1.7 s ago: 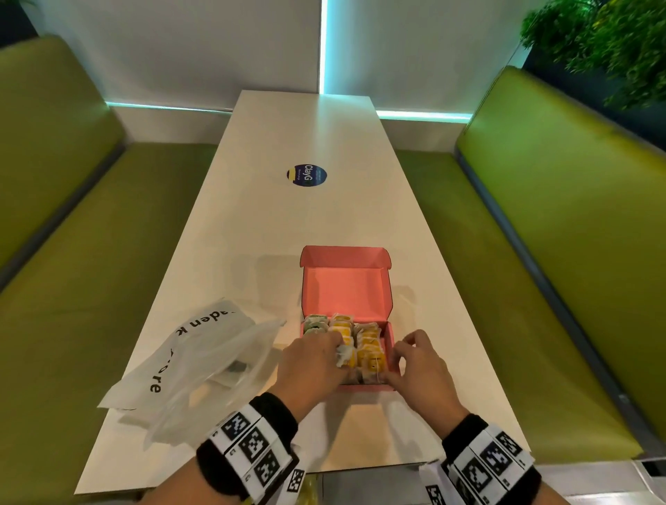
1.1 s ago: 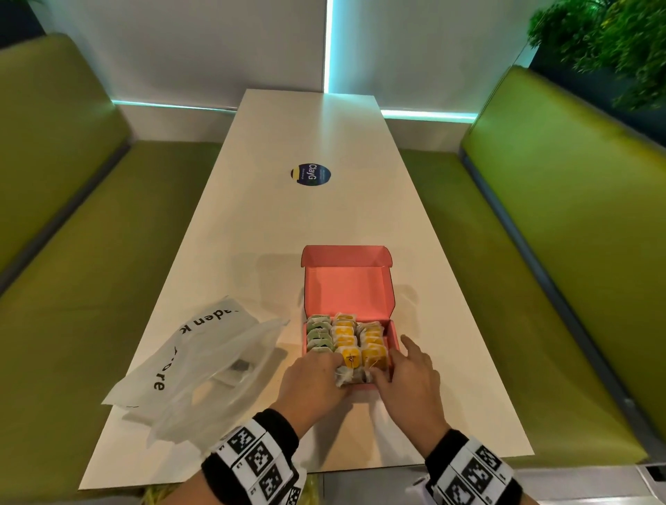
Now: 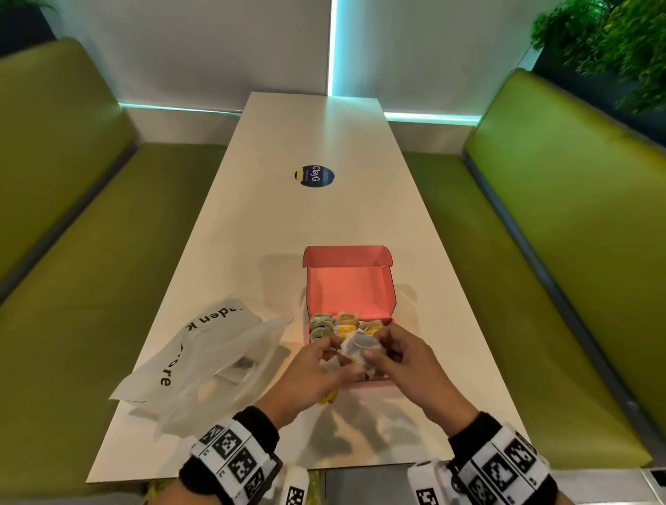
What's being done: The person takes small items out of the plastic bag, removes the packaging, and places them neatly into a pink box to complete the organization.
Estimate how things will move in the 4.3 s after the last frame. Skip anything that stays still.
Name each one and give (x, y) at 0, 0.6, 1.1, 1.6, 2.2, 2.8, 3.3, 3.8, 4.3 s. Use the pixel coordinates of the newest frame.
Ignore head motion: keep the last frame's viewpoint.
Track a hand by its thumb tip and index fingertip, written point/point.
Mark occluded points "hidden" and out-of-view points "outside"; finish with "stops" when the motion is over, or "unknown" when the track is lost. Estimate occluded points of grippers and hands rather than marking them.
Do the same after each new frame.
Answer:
white tea bag with yellow tag: (359, 349) (353, 358) (352, 361) (349, 371) (349, 380) (347, 374) (347, 372) (347, 378) (347, 361)
left hand: (366, 366)/(356, 348) (343, 353)/(348, 355) (339, 350)/(344, 350) (359, 368)/(363, 354) (352, 364)/(355, 366) (347, 357)/(352, 360) (351, 349)/(355, 350) (347, 353)/(347, 373) (352, 374)/(354, 373)
right hand: (363, 353)/(370, 350) (357, 373)/(368, 374) (360, 363)/(366, 365) (352, 373)/(364, 363) (359, 370)/(356, 357) (360, 371)/(361, 367) (354, 362)/(359, 344) (341, 395)/(337, 370) (356, 361)/(359, 357)

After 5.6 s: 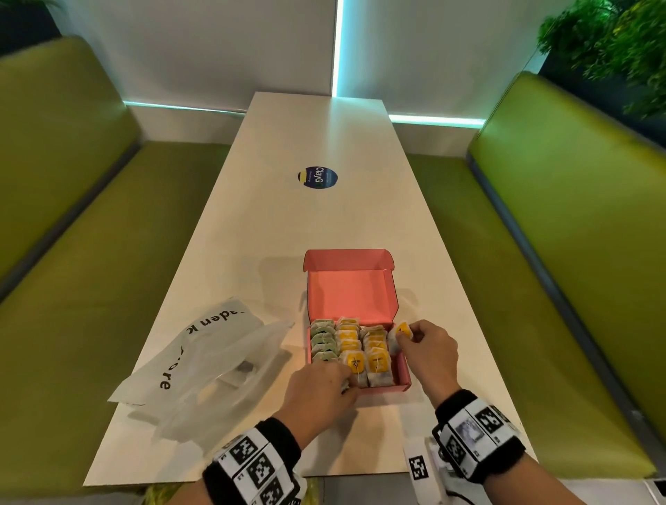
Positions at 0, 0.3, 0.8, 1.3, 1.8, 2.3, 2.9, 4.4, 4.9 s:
white tea bag with yellow tag: hidden hidden (339, 358) (338, 353) (354, 350) (356, 358) (350, 362) (352, 345) (356, 345)
left hand: (357, 380)/(356, 375) (360, 381)/(357, 376) (341, 375)/(350, 340) (339, 363)/(342, 335) (336, 335)/(351, 342) (364, 384)/(349, 376) (335, 370)/(331, 378) (346, 365)/(348, 353) (338, 368)/(334, 341)
right hand: (401, 330)/(402, 336) (392, 326)/(400, 330) (368, 351)/(370, 347) (342, 388)/(344, 363) (367, 341)/(367, 342) (359, 355)/(364, 358) (350, 358)/(359, 357) (338, 368)/(342, 344) (345, 362)/(354, 354)

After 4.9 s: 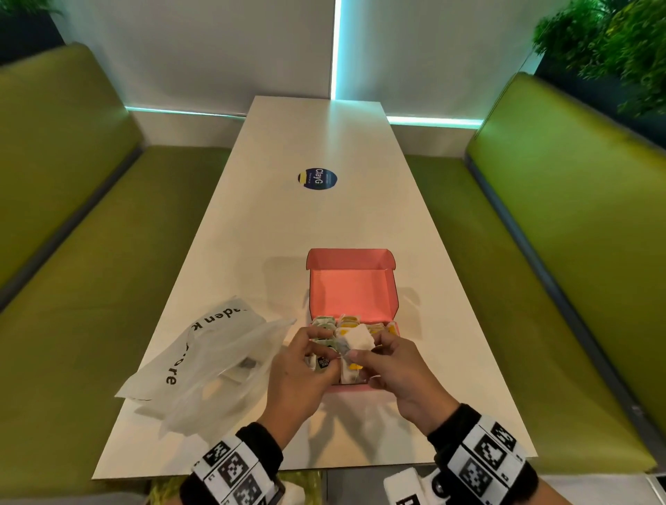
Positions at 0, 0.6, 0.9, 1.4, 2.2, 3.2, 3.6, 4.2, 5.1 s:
white tea bag with yellow tag: (356, 339) (355, 346) (348, 353) (347, 357) (404, 363) hidden hidden hidden (396, 352)
white tea bag with yellow tag: hidden hidden hidden hidden hidden (335, 377) (354, 376) (356, 376) (362, 391)
left hand: (339, 362)/(335, 336) (353, 382)/(337, 333) (344, 368)/(344, 359) (339, 371)/(344, 364) (344, 385)/(345, 377) (340, 390)/(344, 337) (352, 397)/(345, 325) (341, 364)/(345, 365) (356, 390)/(350, 360)
right hand: (346, 356)/(354, 348) (347, 366)/(366, 348) (348, 363)/(358, 352) (381, 342)/(368, 317) (396, 356)/(408, 358) (374, 346)/(379, 340) (346, 387)/(344, 380) (363, 376)/(368, 373) (361, 394)/(369, 387)

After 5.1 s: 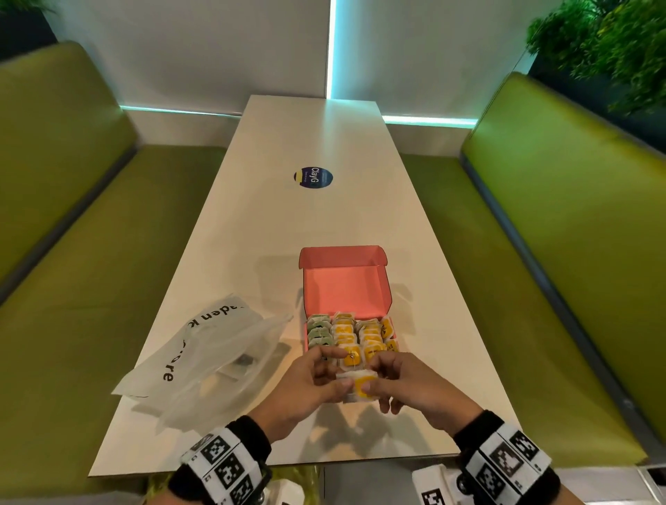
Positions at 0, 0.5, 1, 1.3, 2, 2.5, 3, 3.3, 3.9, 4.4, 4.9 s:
white tea bag with yellow tag: (358, 385) (418, 355) (405, 359) (403, 359) (398, 350) (397, 350) (395, 351) (394, 352) (391, 353) (389, 347) hidden
left hand: (352, 385)/(346, 356) (356, 371)/(360, 368) (376, 370)/(377, 363) (371, 369)/(382, 357) (381, 373)/(394, 347) (389, 374)/(391, 353) (391, 375)/(390, 353) (391, 377)/(389, 353) (391, 376)/(387, 347) (343, 368)/(344, 362) (326, 403)/(344, 391)
right hand: (357, 388)/(364, 381) (416, 361)/(418, 351) (406, 371)/(409, 359) (407, 375)/(410, 362) (397, 358)/(402, 354) (392, 358)/(406, 348) (387, 364)/(401, 355) (388, 368)/(399, 358) (390, 366)/(398, 361) (388, 350)/(389, 339) (392, 402)/(380, 391)

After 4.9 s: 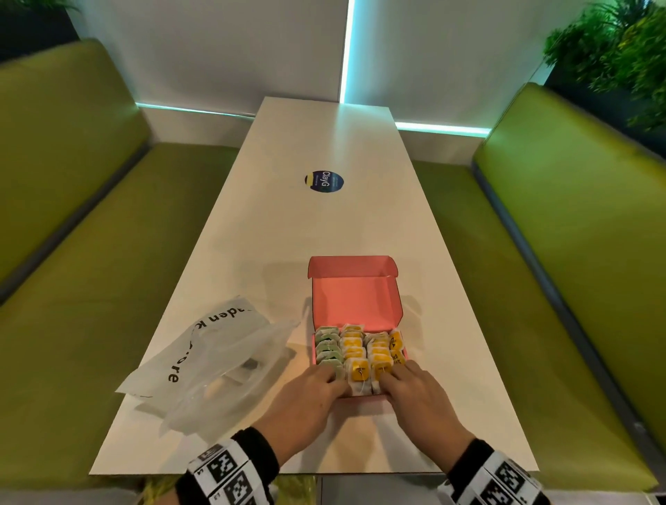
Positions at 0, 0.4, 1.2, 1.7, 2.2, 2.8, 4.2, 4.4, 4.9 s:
white plastic bag with black lettering: (207, 362) (207, 362) (207, 362) (207, 362) (207, 362) (207, 362) (228, 358) (225, 353) (233, 346)
left hand: (330, 413)/(349, 401) (337, 393)/(356, 375) (342, 396)/(354, 386) (341, 394)/(354, 385) (347, 391)/(353, 385) (295, 413)/(302, 397) (176, 393)/(201, 351) (174, 367)/(203, 314) (197, 363)/(217, 301)
right hand: (397, 414)/(386, 403) (391, 445)/(375, 416) (379, 385)/(365, 376) (381, 399)/(367, 387) (396, 391)/(401, 388) (340, 383)/(333, 386) (252, 369)/(236, 342) (245, 378)/(235, 349) (248, 381)/(239, 363)

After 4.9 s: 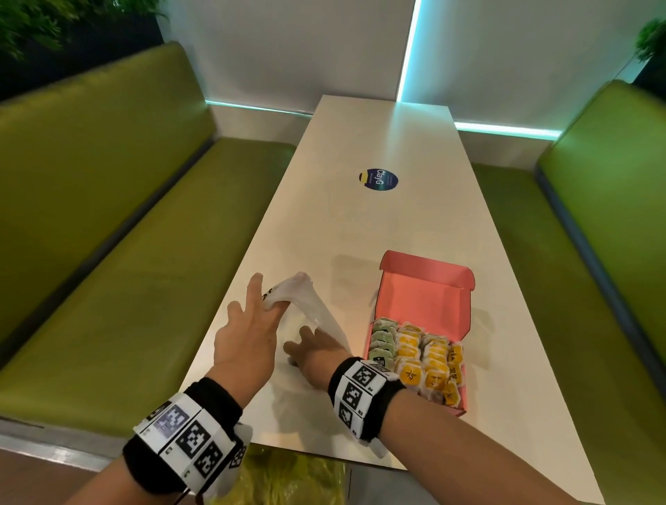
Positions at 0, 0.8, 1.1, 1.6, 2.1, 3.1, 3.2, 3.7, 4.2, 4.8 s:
white plastic bag with black lettering: (297, 328) (297, 327) (296, 327) (286, 315) (317, 313) stops
bunch of tea bags: hidden hidden (293, 341) (305, 327) (377, 330) (358, 361) (356, 362) (366, 371) (364, 384) (355, 383)
white tea bag with yellow tag: hidden hidden hidden hidden hidden hidden hidden (366, 347) (376, 344) (399, 334)
left hand: (260, 340)/(282, 285) (251, 336)/(273, 288) (251, 349)/(272, 296) (253, 333)/(262, 292) (307, 337)/(300, 313) (350, 321)/(387, 343) (359, 331)/(382, 344) (376, 383)/(380, 333) (378, 375)/(384, 344) (363, 363)/(375, 354)
right hand: (302, 364)/(293, 347) (306, 360)/(303, 355) (304, 343)/(300, 349) (313, 323)/(303, 312) (356, 331)/(365, 313) (338, 380)/(350, 331) (343, 388)/(349, 329) (378, 345)/(374, 340) (383, 344)/(385, 345) (414, 331)/(414, 333)

